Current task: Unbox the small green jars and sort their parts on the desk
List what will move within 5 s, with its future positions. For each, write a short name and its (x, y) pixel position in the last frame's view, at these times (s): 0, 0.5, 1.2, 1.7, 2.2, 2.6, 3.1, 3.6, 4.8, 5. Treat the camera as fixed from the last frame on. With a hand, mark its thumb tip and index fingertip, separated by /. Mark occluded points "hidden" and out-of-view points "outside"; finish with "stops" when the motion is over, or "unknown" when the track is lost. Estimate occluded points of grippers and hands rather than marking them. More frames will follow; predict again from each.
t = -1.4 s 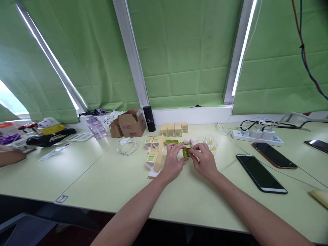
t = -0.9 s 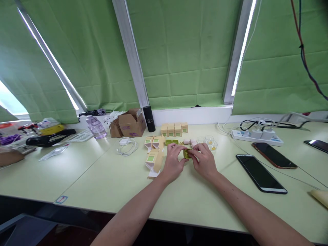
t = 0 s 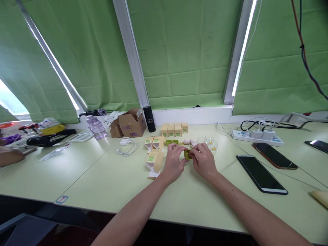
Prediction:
green jar lid: (187, 154) (186, 154) (186, 153) (186, 152) (179, 146) (175, 144) stops
left hand: (187, 159)/(188, 150) (185, 158)/(187, 149) (184, 157)/(186, 149) (184, 156)/(185, 148) (178, 151)/(176, 142) (175, 149)/(172, 140) (175, 149)/(172, 140) (175, 149)/(172, 140) (173, 144)/(173, 148) (172, 144)/(172, 148)
right hand: (193, 153)/(190, 156) (192, 152)/(189, 156) (192, 153)/(189, 156) (192, 153)/(189, 156) (193, 152)/(190, 154) (189, 149)/(187, 151) (185, 146)/(184, 148) (186, 145)/(184, 147) (195, 158)/(192, 160) (194, 159)/(192, 160)

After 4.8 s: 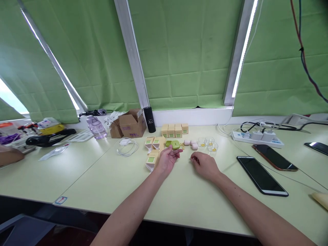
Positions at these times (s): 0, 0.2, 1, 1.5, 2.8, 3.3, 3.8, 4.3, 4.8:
left hand: (173, 145)/(173, 149) (173, 145)/(173, 149) (176, 152)/(174, 158) (171, 153)/(174, 155) (186, 163)/(188, 165) (187, 163)/(188, 165) (184, 160)/(185, 163) (180, 147)/(182, 147) (182, 134)/(183, 126)

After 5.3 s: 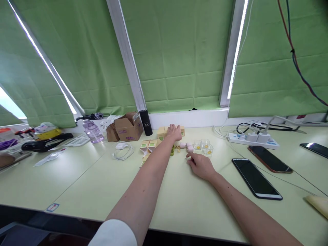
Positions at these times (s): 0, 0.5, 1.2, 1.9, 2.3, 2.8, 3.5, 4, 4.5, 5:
small tan carton with green label: (182, 131) (183, 131) (185, 131) (177, 149) (177, 158) (177, 159) (178, 160) (179, 158) (178, 156) (178, 155)
left hand: (180, 136)/(179, 128) (181, 138)/(181, 130) (182, 134)/(185, 126) (174, 150)/(174, 142) (176, 160)/(175, 150) (174, 161)/(173, 149) (170, 161)/(172, 151) (176, 164)/(174, 151) (181, 163)/(176, 152) (178, 161)/(179, 155)
right hand: (190, 161)/(187, 158) (191, 160)/(187, 158) (191, 161)/(187, 158) (191, 160)/(188, 159) (191, 161)/(188, 160) (187, 163)/(187, 163) (189, 162)/(185, 162) (191, 160)/(186, 153) stops

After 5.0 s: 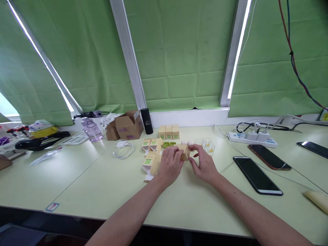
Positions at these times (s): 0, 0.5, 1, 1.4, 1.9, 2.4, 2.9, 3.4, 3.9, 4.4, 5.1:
small clear jar with green lid: hidden hidden hidden hidden hidden hidden hidden (183, 155) (183, 157) (188, 158) (192, 153)
right hand: (190, 158)/(189, 148) (190, 160)/(188, 149) (189, 161)/(188, 150) (193, 154)/(193, 146) (199, 154)/(190, 149) (196, 153)/(190, 148) (192, 155)/(185, 148) (191, 155)/(190, 159) (190, 160)/(185, 154) (188, 157)/(189, 160) (195, 147)/(196, 151)

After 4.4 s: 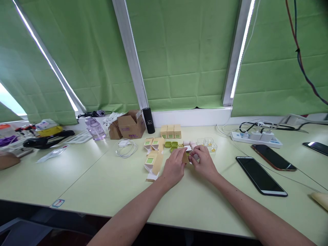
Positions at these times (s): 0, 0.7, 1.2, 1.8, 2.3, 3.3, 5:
small tan carton with green label: (186, 155) (185, 152) (186, 152) (180, 149) (175, 147) (177, 146) (189, 146)
small clear jar with green lid: (190, 157) (194, 153) (190, 169) (193, 157) (193, 160) stops
left hand: (183, 164)/(188, 149) (179, 160)/(183, 145) (183, 161)/(190, 150) (172, 156)/(178, 142) (175, 154)/(171, 140) (175, 148)/(175, 142) (184, 153)/(182, 145)
right hand: (190, 157)/(191, 159) (197, 147)/(198, 150) (186, 159)/(190, 160) (196, 155)/(197, 157) (197, 155)/(197, 157) (195, 150)/(194, 148) unknown

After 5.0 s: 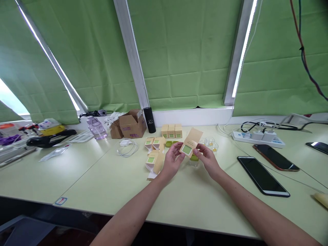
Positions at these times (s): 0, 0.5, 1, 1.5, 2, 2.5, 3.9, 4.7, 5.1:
small tan carton with green label: (190, 145) (190, 145) (190, 145) (190, 145) (190, 145) (190, 145) (185, 150) (194, 156) (192, 155)
left hand: (185, 153)/(183, 144) (186, 153)/(184, 143) (186, 154)/(184, 143) (184, 160)/(184, 144) (184, 157)/(183, 145) (179, 152)/(183, 144) (180, 149)/(178, 146) (184, 161)/(187, 160) (182, 161)/(188, 161)

